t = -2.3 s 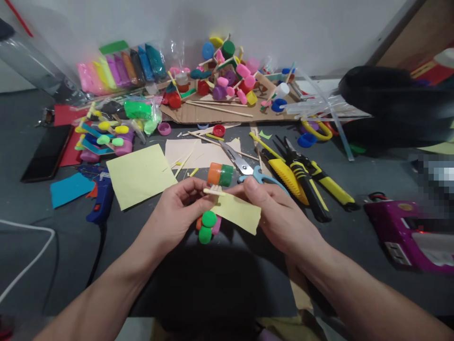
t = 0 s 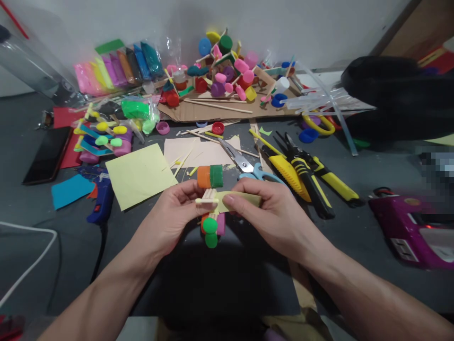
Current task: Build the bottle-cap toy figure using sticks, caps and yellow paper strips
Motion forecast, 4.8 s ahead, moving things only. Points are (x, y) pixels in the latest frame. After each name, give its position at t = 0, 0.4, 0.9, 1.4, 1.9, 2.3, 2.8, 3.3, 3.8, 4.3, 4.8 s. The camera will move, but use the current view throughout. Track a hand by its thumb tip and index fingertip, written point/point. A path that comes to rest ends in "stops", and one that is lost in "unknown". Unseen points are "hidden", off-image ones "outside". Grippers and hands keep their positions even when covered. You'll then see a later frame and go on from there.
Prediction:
bottle-cap and stick toy: (210, 202) (211, 200) (214, 201) (218, 203) (216, 208) (211, 210) (218, 208) (212, 203) (201, 194) (162, 177) (120, 162)
yellow paper strip: (235, 201) (236, 200) (237, 199) (240, 203) (239, 209) (234, 211) (239, 206) (238, 200) (228, 189) (191, 158) (140, 134)
light blue scissors: (251, 170) (251, 170) (251, 170) (251, 170) (251, 170) (251, 170) (251, 170) (251, 170) (251, 170) (249, 170) (243, 185)
left hand: (222, 207)/(220, 187) (223, 206)/(219, 187) (229, 205)/(217, 191) (226, 203)/(223, 192) (220, 217)/(221, 212) (219, 220)/(222, 216) (220, 210)/(224, 208) (222, 210)/(222, 197) (214, 198)/(208, 189) (178, 167)/(167, 166) (125, 144)/(126, 148)
right hand: (225, 194)/(237, 214) (227, 193)/(238, 212) (218, 205)/(231, 215) (220, 210)/(239, 223) (218, 213)/(234, 225) (215, 216)/(232, 227) (218, 213)/(240, 224) (220, 205)/(232, 218) (254, 169)/(250, 175) (266, 187)/(270, 197) (246, 215)/(245, 194)

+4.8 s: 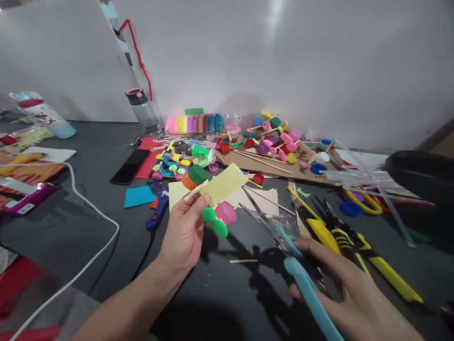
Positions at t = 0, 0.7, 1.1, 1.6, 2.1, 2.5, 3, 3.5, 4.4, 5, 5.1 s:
bottle-cap and stick toy: (206, 198) (219, 212) (218, 211) (218, 211) (231, 227) (248, 236) (253, 242) (255, 242) (255, 249) stops
yellow paper strip: (224, 185) (241, 198) (242, 201) (226, 209) (243, 229) (258, 236) (261, 240) (262, 244) (264, 252) stops
light blue scissors: (282, 241) (267, 248) (267, 251) (271, 246) (278, 229) stops
left hand: (217, 190)/(209, 189) (229, 207)/(218, 200) (228, 205)/(218, 197) (231, 205)/(219, 204) (243, 227)/(235, 214) (254, 235)/(249, 228) (262, 241)/(256, 229) (270, 247)/(257, 236) (271, 253)/(263, 243) (269, 260)/(260, 242) (266, 256)/(260, 243)
right hand: (284, 272)/(283, 250) (265, 269)/(271, 268) (265, 268)/(271, 278) (264, 262)/(274, 278) (290, 246)/(297, 257) (280, 258)/(265, 251) (276, 257)/(261, 242) (272, 260)/(261, 239) (272, 251)/(263, 250) (266, 251)/(262, 254) (264, 251)/(263, 254)

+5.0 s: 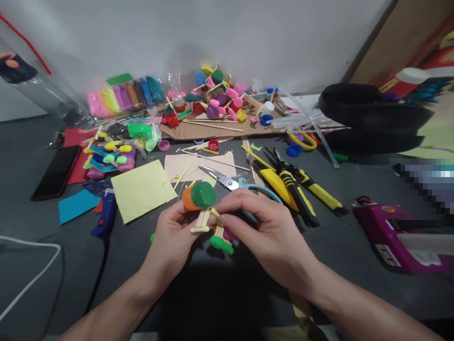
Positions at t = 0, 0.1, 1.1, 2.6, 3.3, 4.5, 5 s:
bottle-cap and stick toy: (206, 216) (205, 216) (218, 258) (217, 211) (216, 211) (24, 182) hidden
yellow paper strip: (214, 213) (214, 213) (223, 245) (219, 209) (218, 210) (23, 173) hidden
yellow paper sheet: (144, 189) (144, 189) (144, 189) (144, 189) (144, 189) (144, 189) (156, 172)
left hand: (222, 220)/(213, 206) (220, 217)/(212, 207) (227, 244)/(215, 260) (211, 212)/(212, 224) (211, 215)/(214, 221) (2, 180)/(23, 171) unknown

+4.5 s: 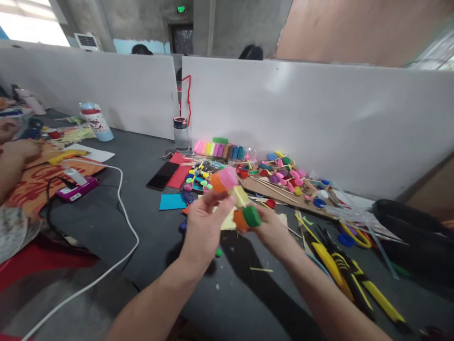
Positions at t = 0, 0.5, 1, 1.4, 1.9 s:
bottle-cap and stick toy: (238, 199) (163, 191) (163, 191) (166, 194) (167, 197)
yellow paper strip: (240, 196) (166, 187) (165, 187) (168, 192) (170, 195)
yellow paper sheet: (228, 221) (218, 205) (232, 205) (252, 207) (252, 207)
dark blue hot glue gun: (187, 207) (187, 207) (187, 207) (192, 214) (211, 205)
left hand: (235, 196)/(235, 194) (164, 187)/(159, 191) (165, 188)/(160, 193) (167, 191)/(162, 195) (167, 195)/(161, 199)
right hand: (234, 212)/(231, 217) (228, 215)/(230, 205) (240, 192)/(244, 188) (198, 211)/(203, 204) (207, 214)/(214, 207)

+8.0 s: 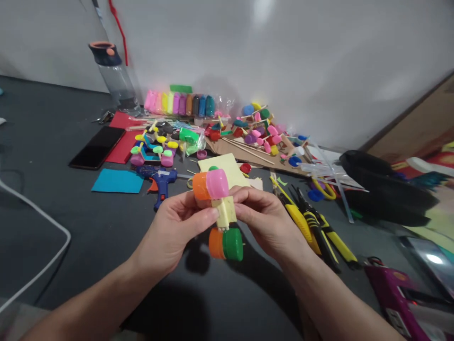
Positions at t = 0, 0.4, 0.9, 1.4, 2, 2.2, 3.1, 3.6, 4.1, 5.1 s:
bottle-cap and stick toy: (221, 213) (222, 214) (222, 215) (218, 209) (218, 208) (218, 208) (220, 210) (220, 208) (220, 206) (212, 204)
yellow paper strip: (225, 211) (225, 213) (223, 214) (221, 208) (221, 205) (220, 206) (221, 210) (220, 209) (220, 207) (216, 205)
left hand: (224, 207)/(223, 202) (230, 212)/(230, 194) (229, 211)/(229, 202) (221, 201)/(220, 202) (221, 199)/(219, 202) (223, 200)/(221, 201) (225, 204)/(224, 206) (224, 204)/(221, 207) (226, 207)/(227, 195) (224, 201)/(219, 196)
right hand: (227, 203)/(228, 208) (228, 212)/(231, 212) (224, 212)/(231, 218) (229, 204)/(229, 218) (226, 201)/(228, 210) (220, 203)/(226, 208) (218, 203)/(228, 218) (219, 199)/(228, 217) (219, 199)/(227, 212) (211, 208)/(216, 215)

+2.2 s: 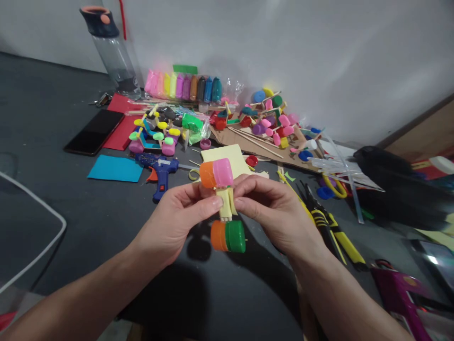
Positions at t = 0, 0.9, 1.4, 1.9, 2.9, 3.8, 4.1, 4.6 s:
bottle-cap and stick toy: (224, 204) (226, 206) (225, 204) (226, 202) (217, 198) (218, 185) (216, 186) (233, 205)
yellow paper strip: (226, 202) (227, 206) (225, 205) (225, 203) (221, 199) (223, 186) (222, 190) (237, 207)
left hand: (230, 195)/(227, 196) (231, 200)/(230, 202) (231, 199)/(227, 203) (232, 202)/(235, 189) (230, 196)/(224, 190) (231, 195)/(221, 179) (228, 194)/(217, 179) (244, 217)/(237, 194)
right hand: (227, 199)/(232, 205) (224, 198)/(234, 215) (225, 194)/(234, 214) (225, 194)/(234, 209) (215, 202)/(220, 211) (229, 193)/(225, 200) (229, 197)/(227, 187) (240, 217)/(244, 201)

